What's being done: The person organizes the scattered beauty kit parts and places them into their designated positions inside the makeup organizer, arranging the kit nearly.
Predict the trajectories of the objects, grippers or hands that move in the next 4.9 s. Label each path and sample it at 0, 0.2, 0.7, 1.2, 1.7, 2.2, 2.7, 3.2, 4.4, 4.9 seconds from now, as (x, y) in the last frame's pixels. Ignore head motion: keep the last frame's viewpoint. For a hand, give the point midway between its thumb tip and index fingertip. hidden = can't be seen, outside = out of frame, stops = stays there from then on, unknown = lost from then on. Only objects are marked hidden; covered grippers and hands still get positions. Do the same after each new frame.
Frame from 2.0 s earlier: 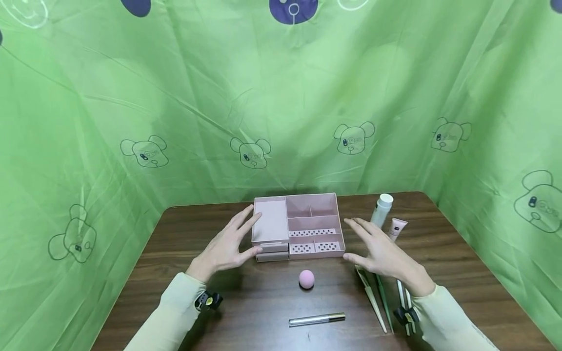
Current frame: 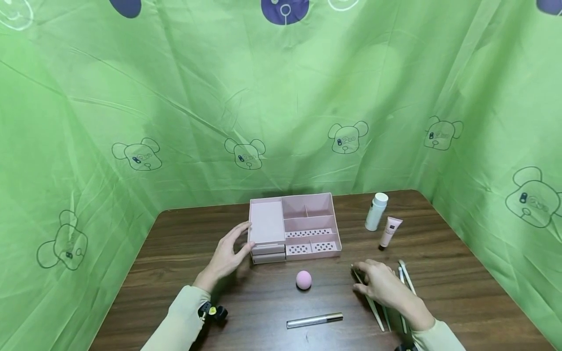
cream-handled makeup brush: (368, 297) (367, 297) (365, 298) (365, 295) (358, 279) (344, 265) (332, 253) (320, 240) (292, 226) (279, 218)
right hand: (354, 279) (355, 281) (354, 284) (354, 280) (348, 265) (336, 252) (323, 240) (312, 228) (285, 211) (274, 206)

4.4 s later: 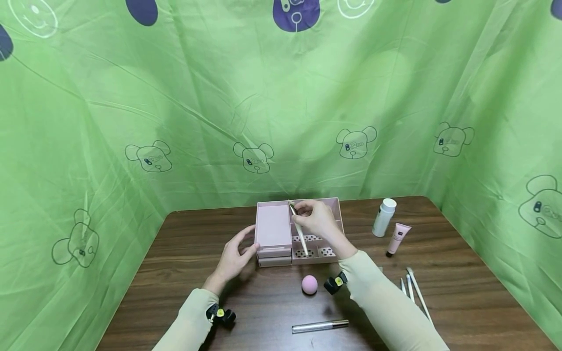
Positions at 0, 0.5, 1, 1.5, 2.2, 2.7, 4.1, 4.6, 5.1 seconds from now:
cream-handled makeup brush: (299, 229) (286, 221) (277, 217) (268, 219) (263, 224) stops
right hand: (292, 214) (281, 209) (272, 205) (264, 206) (258, 203) (259, 203) (278, 211) (289, 214) (299, 220)

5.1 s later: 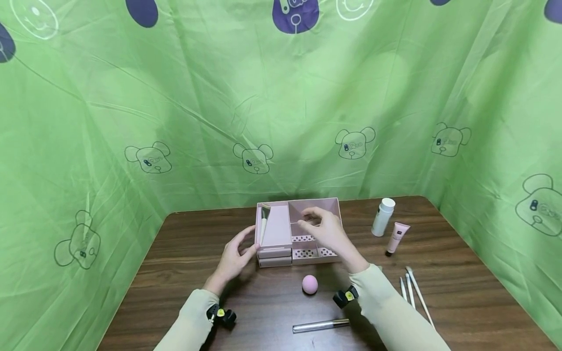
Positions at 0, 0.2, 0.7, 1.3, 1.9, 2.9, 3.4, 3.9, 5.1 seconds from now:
right hand: (299, 220) (303, 223) (313, 227) (323, 231) (332, 236) (348, 249) (357, 252) (366, 255) (379, 261)

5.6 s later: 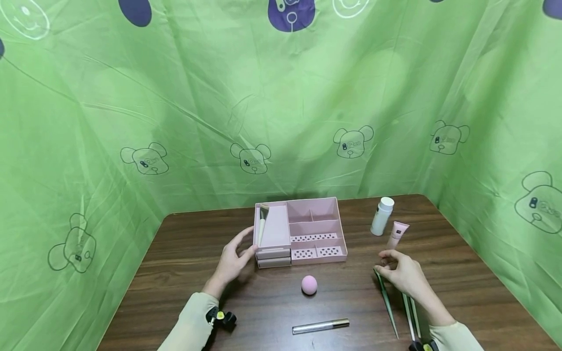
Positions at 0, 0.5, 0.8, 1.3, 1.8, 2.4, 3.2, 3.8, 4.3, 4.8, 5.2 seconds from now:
green-handled makeup brush: (387, 301) (387, 301) (387, 302) (388, 304) (389, 301) (386, 294) (374, 283) (364, 275) (360, 269) (349, 259) (343, 255)
right hand: (378, 264) (376, 269) (375, 274) (378, 279) (378, 278) (372, 269) (364, 256) (354, 248) (351, 243) (341, 236) (335, 231)

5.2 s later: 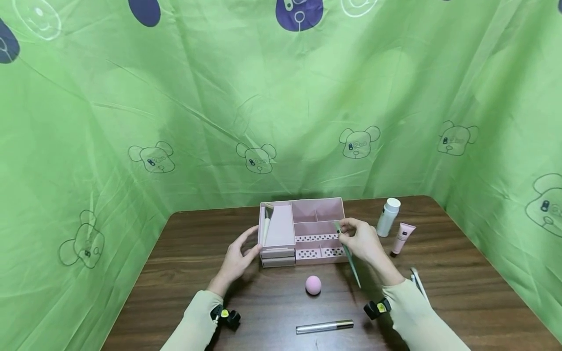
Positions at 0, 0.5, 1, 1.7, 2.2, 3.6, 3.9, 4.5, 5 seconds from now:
green-handled makeup brush: (349, 255) (342, 251) (330, 242) (316, 236) (306, 233) (284, 225) (280, 223) (271, 226) (272, 225)
right hand: (340, 231) (334, 228) (324, 220) (311, 214) (301, 210) (279, 204) (276, 203) stops

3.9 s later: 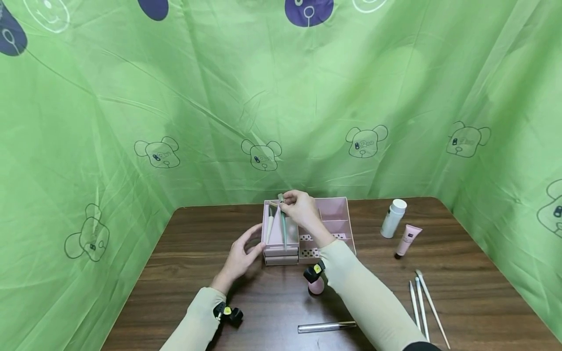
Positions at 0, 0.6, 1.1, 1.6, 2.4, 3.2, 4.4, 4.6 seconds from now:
right hand: (280, 202) (279, 199) (278, 200) (280, 201) (294, 206) (304, 210) (327, 218) (335, 220)

